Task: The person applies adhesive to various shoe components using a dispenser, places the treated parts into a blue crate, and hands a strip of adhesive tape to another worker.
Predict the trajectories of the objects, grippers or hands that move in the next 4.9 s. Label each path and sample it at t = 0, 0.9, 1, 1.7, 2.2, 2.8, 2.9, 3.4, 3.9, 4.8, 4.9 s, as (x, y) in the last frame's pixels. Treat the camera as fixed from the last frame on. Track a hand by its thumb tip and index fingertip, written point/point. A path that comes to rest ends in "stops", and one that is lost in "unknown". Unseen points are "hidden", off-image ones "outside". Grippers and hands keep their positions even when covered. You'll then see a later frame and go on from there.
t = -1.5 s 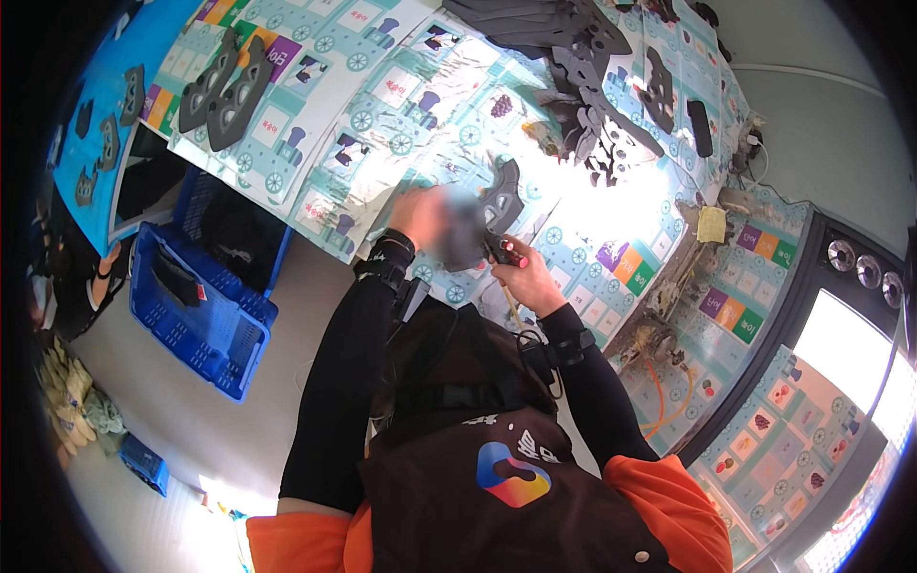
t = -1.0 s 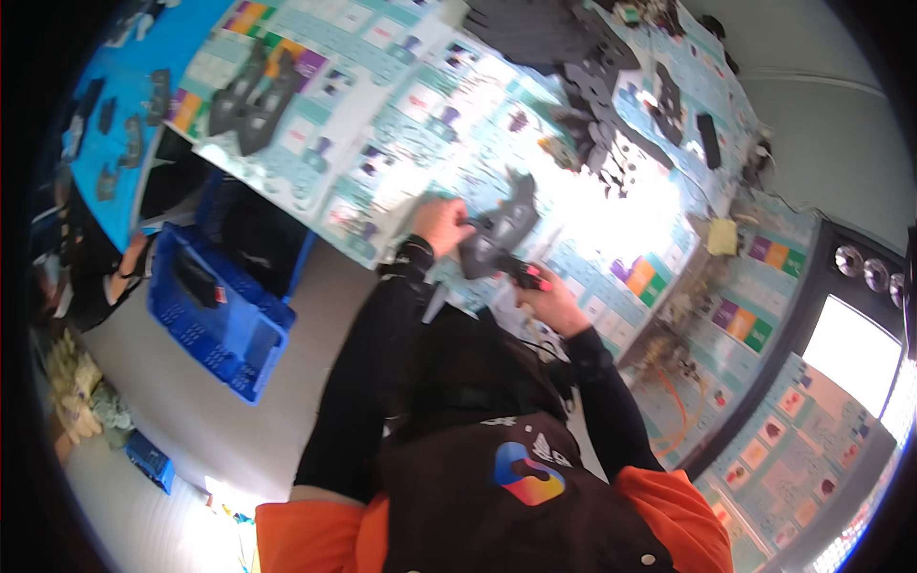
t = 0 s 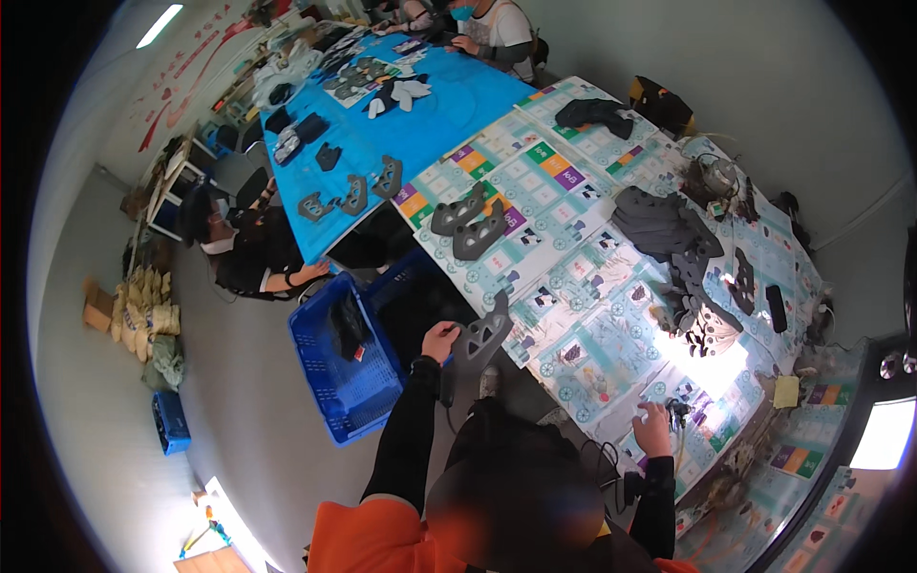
gray shoe panel with cutouts: (484, 335) (503, 265) stops
left hand: (458, 326)/(457, 324) (389, 445)/(431, 452) (399, 490)/(436, 492) (458, 428)/(446, 403) (389, 405)/(385, 393) (340, 449)/(339, 445) (333, 477)/(333, 474) (344, 506)/(343, 502) (299, 549)/(303, 549) (227, 468)/(233, 473) (217, 454)/(223, 459)
right hand: (639, 418)/(643, 405) (634, 374)/(638, 363) (634, 368)/(636, 357) (603, 392)/(605, 380) (551, 399)/(554, 386) (174, 480)/(156, 457) (217, 470)/(191, 443) (240, 566)/(239, 569) (304, 477)/(310, 472) (185, 388)/(188, 390) (184, 372)/(188, 374)

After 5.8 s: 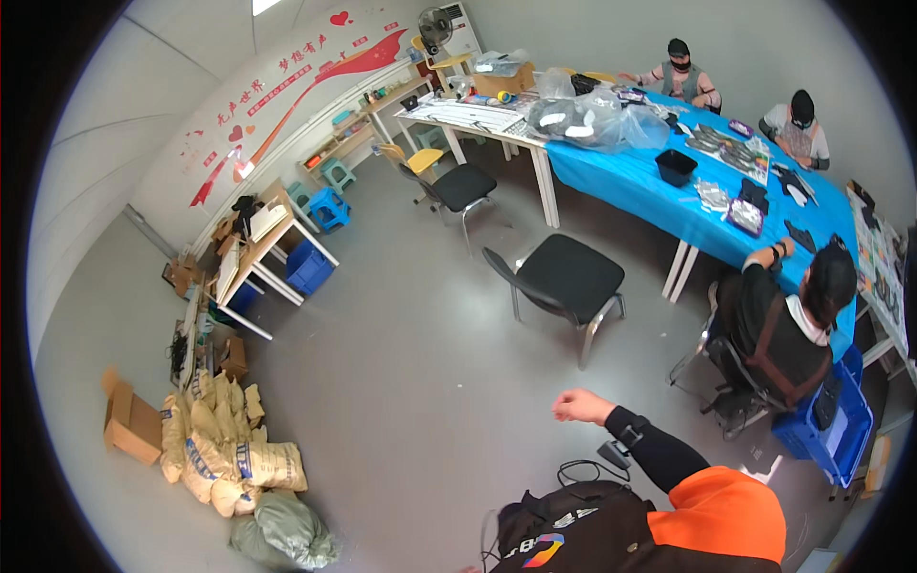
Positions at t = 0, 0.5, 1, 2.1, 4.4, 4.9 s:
blue tape dispenser with yellow roll: (504, 97) (504, 97) (504, 97) hidden (458, 143) (485, 134)
left hand: (477, 550)/(481, 557) (372, 408)/(372, 415) (400, 229)/(403, 234) (516, 117)/(514, 123) (452, 104)/(471, 129) (503, 105)/(518, 122)
right hand: (553, 408)/(554, 412) (466, 276)/(467, 281) (475, 195)/(474, 197) (470, 56)/(495, 62) (442, 145)/(451, 145) (478, 142)/(482, 134)

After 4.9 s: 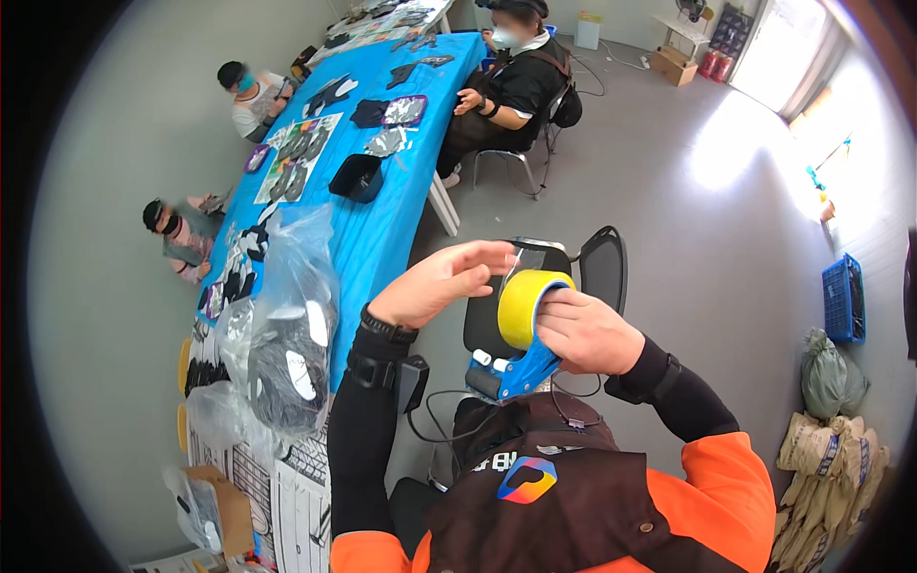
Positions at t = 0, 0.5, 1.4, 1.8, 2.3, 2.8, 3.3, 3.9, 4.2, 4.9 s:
blue tape dispenser with yellow roll: (521, 341) (464, 291) (438, 250) (457, 215) (467, 201) (459, 193) (466, 194) (547, 244) (568, 277) (565, 291)
strip of clear tape: hidden (415, 230) (331, 213) (379, 135) (415, 118) (408, 107) (405, 98) (428, 69) (444, 75) (450, 68)
left hand: (488, 260)/(505, 236) (406, 232)/(399, 226) (308, 246)/(288, 226) (350, 133)/(335, 128) (380, 107)/(369, 105) (379, 82)/(370, 84) (377, 81)/(371, 80) (429, 54)/(424, 56) (437, 49)/(432, 50) (445, 55)/(442, 54)
right hand: (552, 346)/(542, 331) (452, 320)/(457, 293) (415, 274)/(423, 243) (436, 247)/(458, 223) (458, 229)/(478, 218) (445, 216)/(472, 214) (445, 208)/(467, 219) (532, 243)/(539, 264) (553, 271)/(556, 291) (548, 284)/(551, 303)

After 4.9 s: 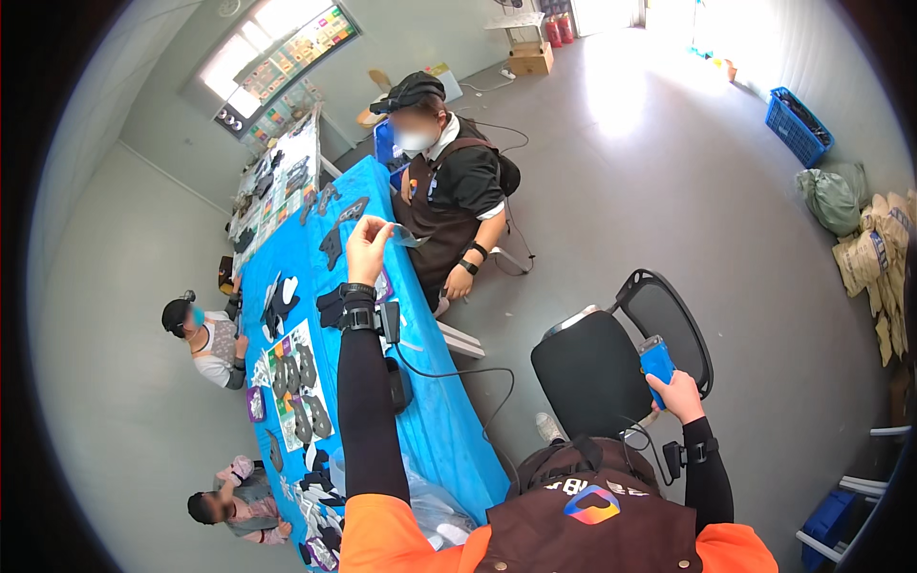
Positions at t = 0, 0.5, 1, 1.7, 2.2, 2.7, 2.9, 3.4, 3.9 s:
left hand: (391, 225)/(387, 226) (385, 230)/(380, 232) (386, 231)/(384, 233) (384, 217)/(383, 218) (392, 224)/(389, 220) (377, 233)/(385, 223) (375, 227)/(385, 219) stops

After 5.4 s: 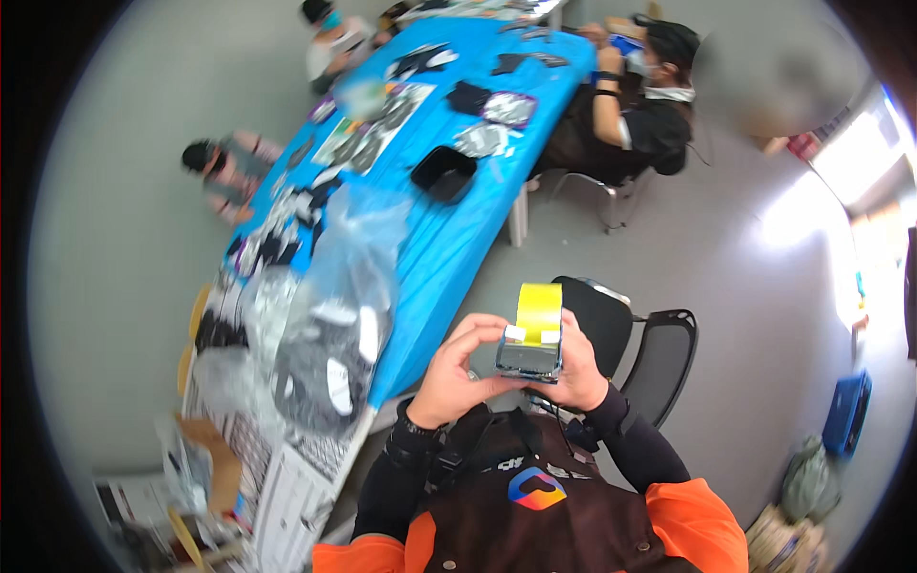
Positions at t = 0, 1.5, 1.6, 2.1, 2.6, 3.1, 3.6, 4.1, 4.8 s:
left hand: (518, 384)/(513, 334) (290, 488)/(280, 491) (291, 481)/(282, 484) (293, 471)/(283, 474) (294, 472)/(284, 476) (340, 458)/(331, 450) (630, 426)/(629, 416) (767, 341)/(763, 337) (765, 237)/(761, 238)
right hand: (516, 378)/(520, 333) (429, 407)/(428, 398) (445, 408)/(448, 398) (452, 414)/(457, 405) (472, 432)/(478, 426) (593, 465)/(597, 458) (750, 505)/(751, 504) (730, 509)/(725, 514) (791, 399)/(790, 401)

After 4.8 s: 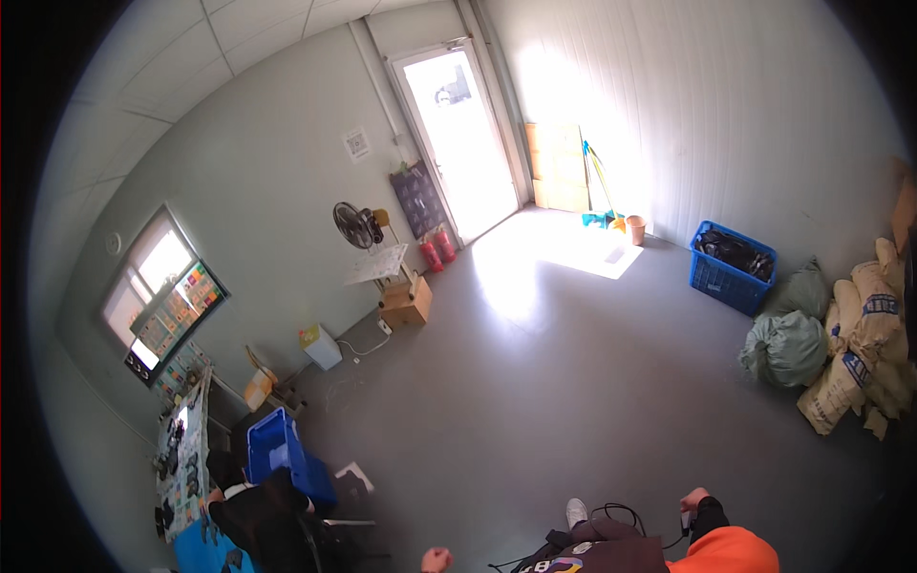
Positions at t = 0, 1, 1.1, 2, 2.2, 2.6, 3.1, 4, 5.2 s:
left hand: (449, 545)/(449, 547) (397, 386)/(401, 392) (386, 376)/(390, 382) (359, 404)/(364, 408) (336, 401)/(340, 404) (302, 405)/(305, 406) (296, 394)/(301, 396) (271, 412)/(274, 412) (258, 501)/(267, 500)
right hand: (681, 505)/(685, 501) (596, 386)/(604, 382) (579, 370)/(588, 373) (370, 287)/(373, 289) (344, 298)/(347, 300) (293, 324)/(295, 326) (210, 353)/(211, 358) (182, 345)/(182, 347) (202, 421)/(204, 422)

